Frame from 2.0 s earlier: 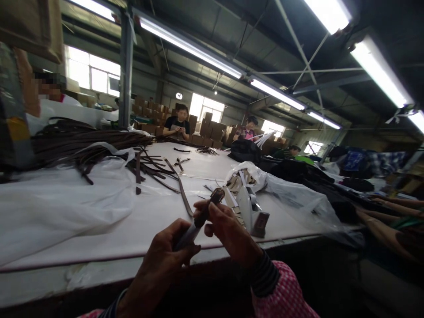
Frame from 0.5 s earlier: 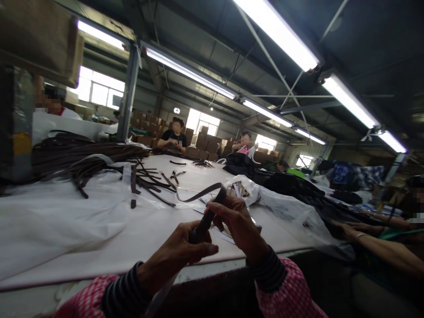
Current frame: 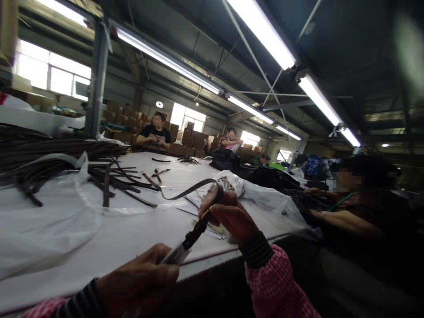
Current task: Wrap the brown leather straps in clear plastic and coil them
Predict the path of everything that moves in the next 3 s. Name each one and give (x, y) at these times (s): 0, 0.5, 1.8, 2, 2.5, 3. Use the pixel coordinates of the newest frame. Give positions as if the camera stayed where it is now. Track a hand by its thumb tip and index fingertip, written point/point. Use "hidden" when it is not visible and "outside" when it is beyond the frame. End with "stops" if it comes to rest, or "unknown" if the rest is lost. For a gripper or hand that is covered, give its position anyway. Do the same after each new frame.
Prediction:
brown leather strap: (204, 183) (209, 181) (186, 182) (188, 183) (189, 189) (181, 187)
clear plastic sleeve: (174, 258) (156, 289) (137, 283) (124, 292) (117, 316) (114, 290)
left hand: (179, 269)/(167, 280) (204, 260)/(187, 258) (187, 229)/(179, 242) (186, 227)/(177, 239) (184, 230)/(182, 235) (177, 202)/(179, 216)
right hand: (211, 209)/(205, 211) (220, 209)/(213, 212) (192, 201)/(188, 211) (186, 199)/(186, 210) (182, 205)/(187, 215) (182, 183)/(178, 185)

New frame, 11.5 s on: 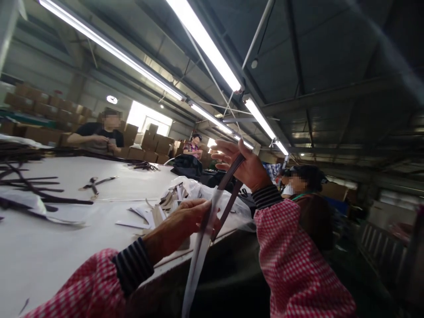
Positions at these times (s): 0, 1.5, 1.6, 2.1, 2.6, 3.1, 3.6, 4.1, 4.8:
brown leather strap: (232, 170) (206, 175) (205, 175) (193, 193) (179, 200) (152, 232) (151, 240) (152, 256) (155, 283)
clear plastic sleeve: (199, 256) (176, 238) (183, 234) (189, 214) (175, 222) (149, 250) (180, 283) (178, 288) (163, 277)
left hand: (214, 201)/(219, 214) (192, 186)/(188, 201) (196, 182)/(195, 195) (205, 123)/(210, 135) (191, 130)/(195, 138) (164, 161)/(162, 173) (135, 231)/(138, 218) (137, 274)/(143, 269) outside
right hand: (237, 136)/(218, 142) (233, 134)/(221, 139) (238, 127)/(226, 131) (209, 96)/(190, 109) (187, 109)/(171, 122) (158, 198)/(154, 196) (163, 239)/(177, 252) (157, 256)/(173, 264) (171, 280)/(166, 264)

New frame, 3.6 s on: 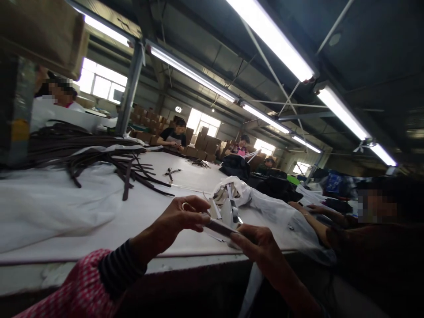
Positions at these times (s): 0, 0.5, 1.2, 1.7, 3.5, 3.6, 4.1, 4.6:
brown leather strap: (222, 230) (222, 245) (226, 270) (217, 237) outside outside (211, 274) (207, 265)
clear plastic sleeve: (252, 283) (248, 286) (232, 268) (224, 255) outside outside (216, 274) (211, 267)
left hand: (212, 218)/(210, 206) (213, 255)/(215, 252) (210, 290)/(202, 311) (225, 243)/(226, 261) unknown
right hand: (232, 233)/(243, 250) (227, 246)/(239, 259) (241, 275)/(233, 257) (219, 254)/(212, 263) outside outside (222, 267)/(223, 276) (215, 261)/(211, 276)

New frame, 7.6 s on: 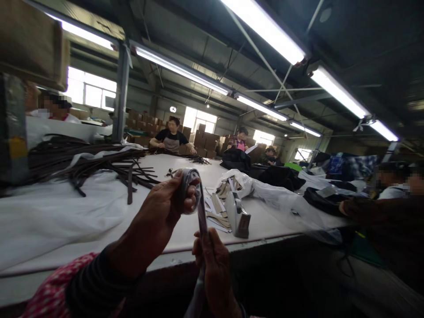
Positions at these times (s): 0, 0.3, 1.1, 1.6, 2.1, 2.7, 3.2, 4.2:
brown leather strap: (191, 191) (205, 188) (185, 229) (176, 199) (173, 198) (168, 218) stops
clear plastic sleeve: (197, 199) (203, 196) (191, 227) (178, 198) (174, 198) (168, 221) stops
left hand: (183, 173)/(195, 181) (210, 194)/(210, 195) (182, 231)/(167, 240) (176, 181)/(176, 196) (170, 179)/(174, 190) (168, 222)/(167, 223) (166, 226)/(164, 229) (166, 227)/(163, 230)
right hand: (204, 234)/(195, 239) (199, 232)/(188, 237) (198, 219)/(202, 228) unknown

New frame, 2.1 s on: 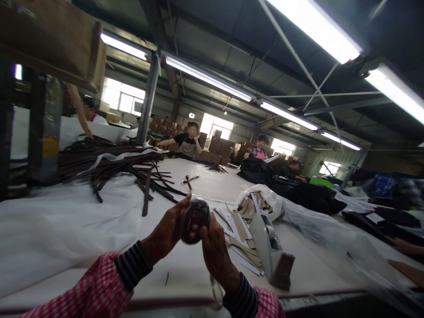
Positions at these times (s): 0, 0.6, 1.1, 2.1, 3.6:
brown leather strap: (195, 221) (186, 245) (186, 245) (186, 245) (184, 242)
clear plastic sleeve: (196, 221) (186, 250) (187, 249) (188, 249) (185, 240)
left hand: (194, 197)/(198, 212) (186, 253)/(185, 253) (184, 255)/(180, 259) (183, 256)/(179, 261) (183, 258)/(185, 256)
right hand: (201, 231)/(200, 221) (192, 258)/(190, 242) (196, 257)/(200, 265) (209, 259)/(210, 263) (186, 258)/(184, 252)

